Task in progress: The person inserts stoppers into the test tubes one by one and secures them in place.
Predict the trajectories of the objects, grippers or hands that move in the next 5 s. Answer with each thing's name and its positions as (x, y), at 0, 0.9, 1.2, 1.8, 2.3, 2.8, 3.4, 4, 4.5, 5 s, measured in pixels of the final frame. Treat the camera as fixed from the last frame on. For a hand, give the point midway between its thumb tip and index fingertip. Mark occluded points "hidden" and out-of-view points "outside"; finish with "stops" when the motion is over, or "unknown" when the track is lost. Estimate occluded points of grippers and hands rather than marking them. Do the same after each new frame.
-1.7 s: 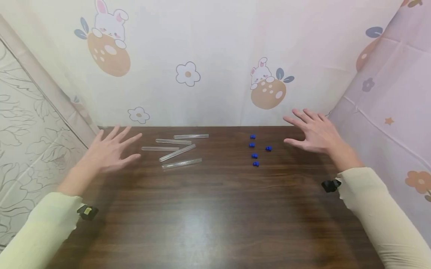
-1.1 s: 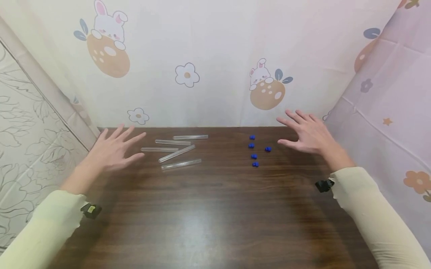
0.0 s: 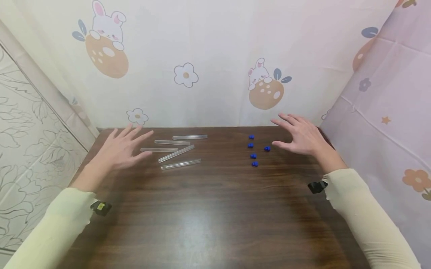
left hand: (156, 142) (164, 142) (167, 142) (172, 144) (174, 147) (178, 150) (186, 153) (190, 157) (190, 158) (187, 160)
right hand: (281, 132) (276, 134) (275, 135) (272, 138) (270, 142) (268, 147) (264, 153) (262, 159) (262, 162) (261, 164)

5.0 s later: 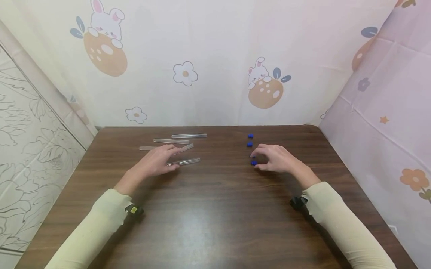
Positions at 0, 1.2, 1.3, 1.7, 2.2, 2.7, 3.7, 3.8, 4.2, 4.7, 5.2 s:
clear test tube: (181, 163) (179, 163) (179, 163) (179, 163) (178, 163) (178, 163) (176, 157) (175, 156) (174, 154) (173, 151) (172, 150)
blue stopper: (253, 163) (254, 163) (254, 163) (254, 163) (253, 163) (253, 163) (255, 155) (255, 154) (257, 150) (258, 147) (257, 145)
left hand: (187, 159) (181, 166) (181, 166) (180, 166) (180, 165) (180, 165) (177, 160) (177, 159) (175, 156) (173, 152) (171, 150)
right hand: (261, 163) (261, 166) (261, 165) (261, 165) (261, 165) (262, 165) (264, 157) (264, 156) (266, 153) (266, 149) (265, 147)

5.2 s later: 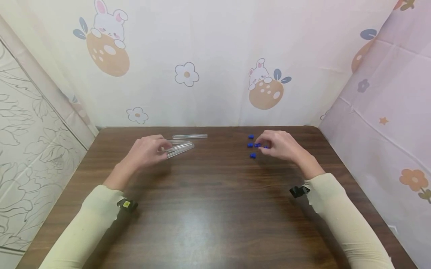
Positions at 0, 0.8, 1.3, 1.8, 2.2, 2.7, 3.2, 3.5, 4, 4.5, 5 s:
blue stopper: (258, 145) (259, 143) (259, 144) (258, 144) (258, 145) (256, 145) (254, 146) (253, 146) (251, 146) (249, 147) (247, 147)
left hand: (173, 150) (172, 149) (172, 148) (172, 147) (172, 147) (172, 147) (175, 148) (176, 148) (179, 148) stops
right hand: (266, 147) (267, 145) (267, 146) (266, 147) (266, 147) (265, 146) (262, 148) (262, 148) (260, 149) (258, 149) (255, 150)

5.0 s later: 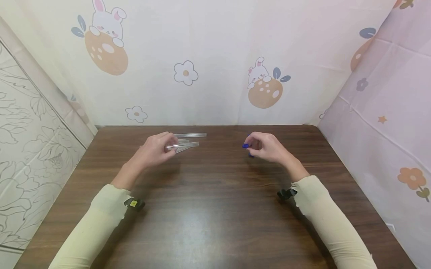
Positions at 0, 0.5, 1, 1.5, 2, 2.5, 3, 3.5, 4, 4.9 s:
clear test tube: (179, 146) (181, 146) (183, 146) (186, 145) (189, 146) (193, 144) (195, 145) (198, 146) (200, 146) (201, 147)
blue stopper: (246, 146) (243, 147) (240, 147) (237, 147) (233, 147) (230, 144) (227, 145) (224, 145) (223, 145) (221, 147)
left hand: (181, 146) (183, 146) (185, 146) (187, 146) (192, 146) (195, 145) (197, 145) (200, 146) (202, 147) (205, 149)
right hand: (255, 148) (252, 149) (250, 149) (246, 150) (242, 150) (239, 147) (235, 147) (232, 147) (231, 148) (228, 149)

